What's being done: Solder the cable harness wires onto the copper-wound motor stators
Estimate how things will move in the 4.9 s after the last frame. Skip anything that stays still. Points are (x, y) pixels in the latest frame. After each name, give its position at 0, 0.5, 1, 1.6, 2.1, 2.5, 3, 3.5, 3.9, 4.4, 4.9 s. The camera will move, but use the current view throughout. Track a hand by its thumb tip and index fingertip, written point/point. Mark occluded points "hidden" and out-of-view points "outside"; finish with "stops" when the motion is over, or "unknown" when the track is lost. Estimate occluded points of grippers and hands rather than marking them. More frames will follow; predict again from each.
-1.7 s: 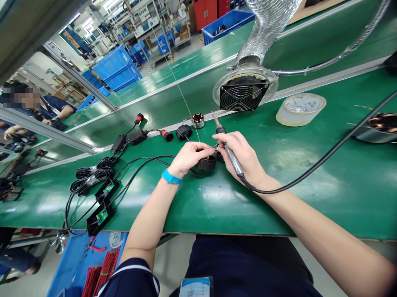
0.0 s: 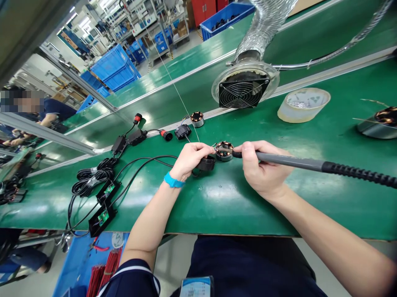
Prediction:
grey soldering iron: (267, 157) (273, 154) (276, 152) (240, 142) (249, 148) (257, 147) (253, 143) (261, 142) (264, 146) (263, 146) (261, 146)
copper-wound motor stator: (224, 151) (224, 151) (224, 151) (225, 150) (239, 153) (243, 150) (242, 147) (248, 148) (250, 152) (249, 151) (246, 153)
black round housing with harness wires: (205, 164) (206, 163) (206, 163) (207, 163) (204, 168) (214, 167) (222, 164) (228, 166) (224, 166) (219, 168) (213, 175)
left hand: (216, 150)/(216, 154) (216, 149)/(216, 154) (216, 150)/(216, 154) (216, 149)/(215, 154) (219, 155)/(214, 162) (231, 122)/(222, 132) (249, 144)/(222, 148) (243, 153)/(223, 158) (255, 146)/(230, 158) (253, 156)/(229, 157) (240, 162)/(226, 163)
right hand: (245, 143)/(236, 151) (252, 137)/(239, 147) (255, 136)/(242, 146) (221, 150)/(224, 126) (232, 159)/(232, 136) (233, 162)/(246, 130) (231, 159)/(243, 124) (237, 157)/(248, 125) (242, 155)/(249, 130) (242, 156)/(247, 131) (239, 158)/(244, 133)

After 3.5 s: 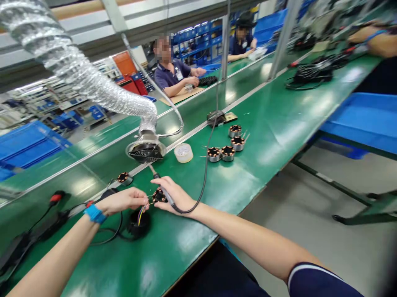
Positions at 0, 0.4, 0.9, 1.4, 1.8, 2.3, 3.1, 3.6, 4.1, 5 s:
grey soldering iron: (164, 190) (163, 193) (163, 193) (161, 195) (162, 195) (163, 194) (155, 204) stops
copper-wound motor stator: (159, 196) (160, 200) (159, 199) (157, 202) (158, 201) (157, 202) (153, 206) stops
black round housing with harness wires: (139, 223) (133, 226) (126, 232) (126, 240) (126, 239) (131, 236) (129, 238) (127, 235) (126, 237) (134, 238)
left hand: (149, 205)/(144, 213) (154, 197)/(149, 211) (153, 206)/(146, 211) (150, 213)/(148, 216) (155, 203)/(152, 216) (152, 213)/(149, 216) (142, 215)/(142, 221) (143, 209)/(143, 214) (141, 207)/(144, 217) (144, 216)/(142, 220)
right hand: (154, 207)/(149, 182) (154, 206)/(149, 186) (154, 206)/(150, 187) (151, 209)/(149, 189) (149, 211)/(151, 188) (150, 212)/(150, 188) (149, 211)/(138, 200) stops

